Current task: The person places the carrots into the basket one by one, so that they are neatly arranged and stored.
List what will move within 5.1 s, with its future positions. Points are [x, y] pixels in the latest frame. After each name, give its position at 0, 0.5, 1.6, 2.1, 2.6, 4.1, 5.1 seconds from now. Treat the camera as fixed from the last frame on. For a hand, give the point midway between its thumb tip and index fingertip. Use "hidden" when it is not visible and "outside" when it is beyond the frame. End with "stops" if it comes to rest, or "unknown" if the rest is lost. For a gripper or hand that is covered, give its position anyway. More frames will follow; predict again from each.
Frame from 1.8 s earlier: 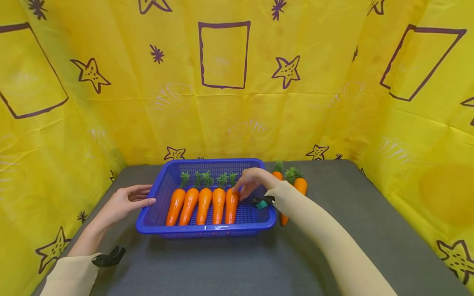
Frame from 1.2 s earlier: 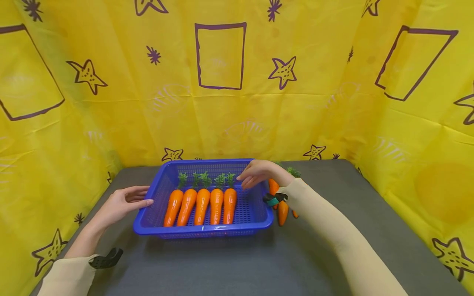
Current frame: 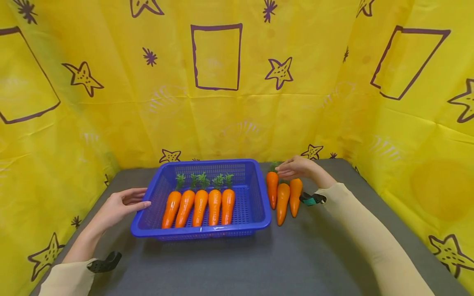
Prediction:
orange toy carrot: [295, 196] [295, 196] [295, 196] [295, 194] [295, 194] [300, 187] [291, 175]
right hand: [276, 169] [290, 174] [300, 185] [298, 185] [299, 185] [303, 178] [296, 164]

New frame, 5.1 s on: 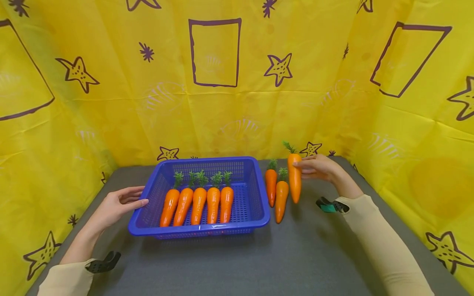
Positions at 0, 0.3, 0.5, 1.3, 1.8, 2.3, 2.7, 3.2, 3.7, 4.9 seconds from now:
orange toy carrot: [295, 176] [289, 174] [285, 173] [263, 172] [251, 176] [239, 183] [235, 190] [234, 196] [234, 198] [241, 202]
right hand: [295, 162] [289, 160] [284, 159] [262, 157] [249, 163] [237, 167] [231, 175] [229, 183] [229, 187] [234, 179]

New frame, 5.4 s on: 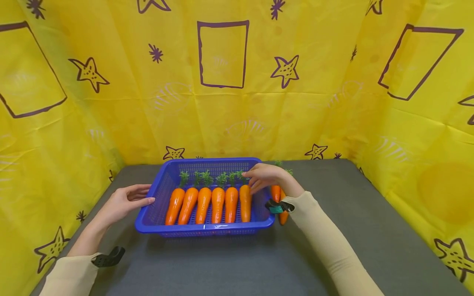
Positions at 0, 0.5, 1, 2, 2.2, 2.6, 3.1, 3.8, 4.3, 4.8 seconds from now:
orange toy carrot: [283, 213] [283, 213] [283, 213] [283, 213] [283, 213] [283, 213] [286, 198] [291, 199] [292, 201] [294, 197]
right hand: [241, 176] [253, 169] [270, 169] [293, 183] [292, 186] [289, 188] [285, 190] [285, 194] [287, 195] [291, 190]

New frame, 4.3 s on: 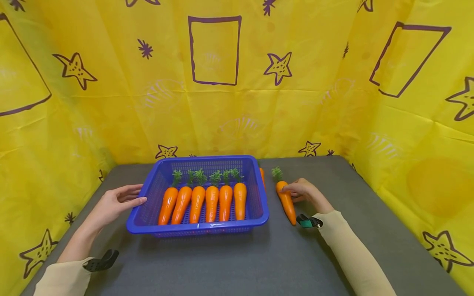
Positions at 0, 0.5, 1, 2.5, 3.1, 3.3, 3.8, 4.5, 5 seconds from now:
orange toy carrot: [287, 201] [288, 197] [290, 190] [263, 172] [241, 174] [233, 177] [216, 186] [204, 198] [204, 200]
right hand: [281, 193] [285, 188] [287, 181] [258, 163] [235, 165] [228, 167] [211, 178] [200, 190] [202, 193]

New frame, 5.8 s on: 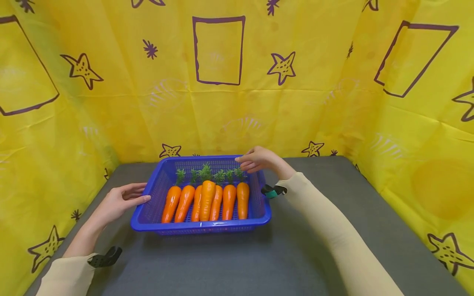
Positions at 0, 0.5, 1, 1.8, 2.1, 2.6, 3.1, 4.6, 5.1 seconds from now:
dark orange toy carrot: hidden hidden hidden hidden [269, 190] [273, 183] [278, 178] [242, 173] [229, 182]
right hand: [235, 161] [263, 158] [266, 171] [260, 177] [261, 179] [271, 179] [277, 172] [238, 170] [225, 179]

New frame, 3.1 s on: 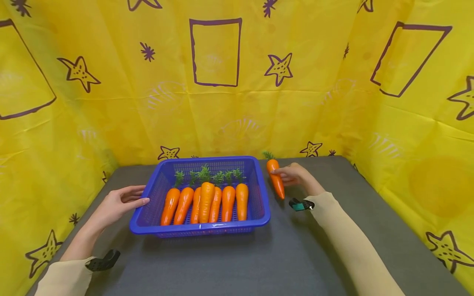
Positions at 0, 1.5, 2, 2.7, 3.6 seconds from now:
dark orange toy carrot: [276, 178] [241, 174] [228, 183] [222, 197] [221, 200]
right hand: [275, 173] [237, 171] [224, 181] [220, 193] [222, 193]

